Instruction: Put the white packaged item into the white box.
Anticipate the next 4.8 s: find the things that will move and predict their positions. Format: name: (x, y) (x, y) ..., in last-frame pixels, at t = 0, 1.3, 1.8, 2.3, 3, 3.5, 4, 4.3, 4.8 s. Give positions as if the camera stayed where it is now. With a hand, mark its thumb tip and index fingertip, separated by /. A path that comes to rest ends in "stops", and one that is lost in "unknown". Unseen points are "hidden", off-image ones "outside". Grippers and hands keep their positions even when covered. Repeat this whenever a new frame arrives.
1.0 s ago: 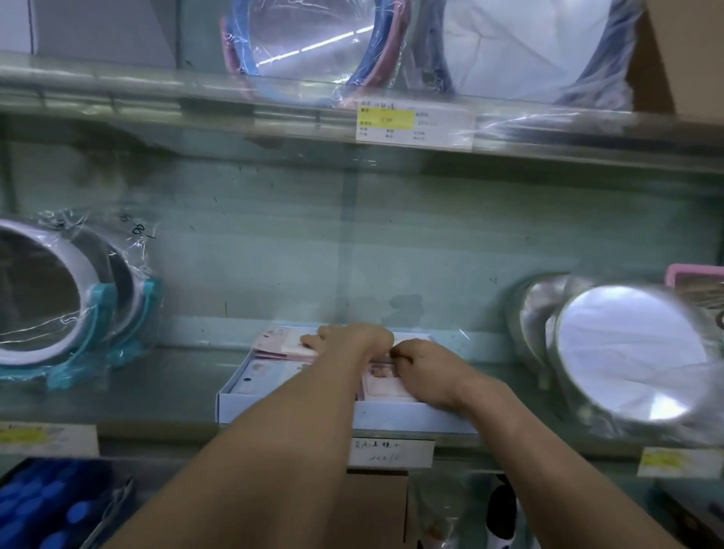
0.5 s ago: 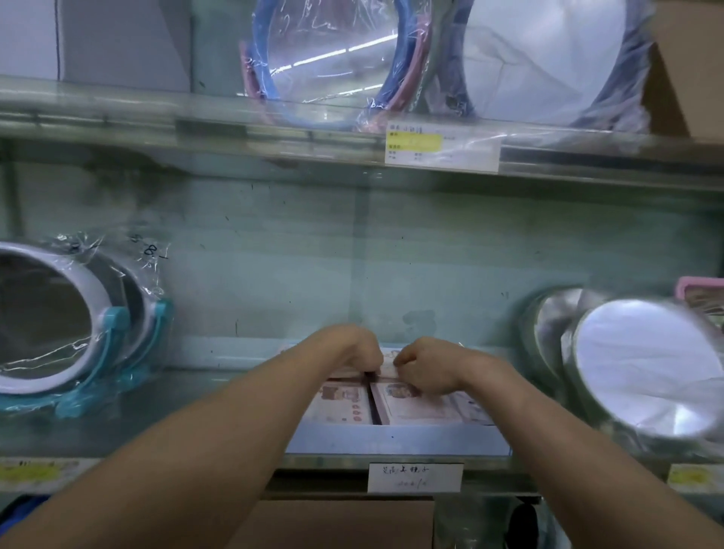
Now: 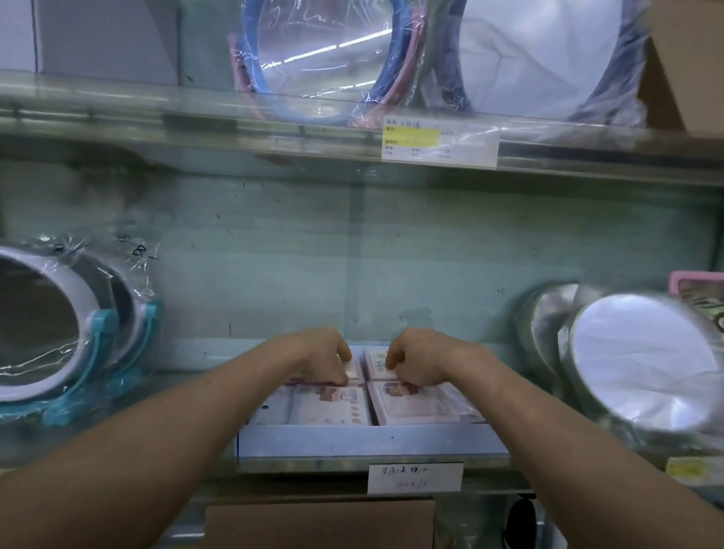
white and pink flat packaged item: (337, 367) (325, 367) (322, 365) (322, 365) (322, 365) (322, 365) (339, 366) stops
left hand: (344, 375)/(348, 353) (336, 374)/(341, 355) (340, 382)/(350, 375) (365, 388)/(362, 402) (390, 416)/(398, 390) (384, 411)/(370, 426) (341, 366)/(342, 374) (334, 373)/(338, 383) (351, 390)/(343, 363)
right hand: (405, 370)/(383, 364) (384, 378)/(369, 364) (422, 392)/(396, 384) (431, 400)/(422, 408) (440, 393)/(418, 399) (439, 394)/(418, 399) (430, 365)/(427, 385) (419, 377)/(421, 391) (395, 381)/(393, 371)

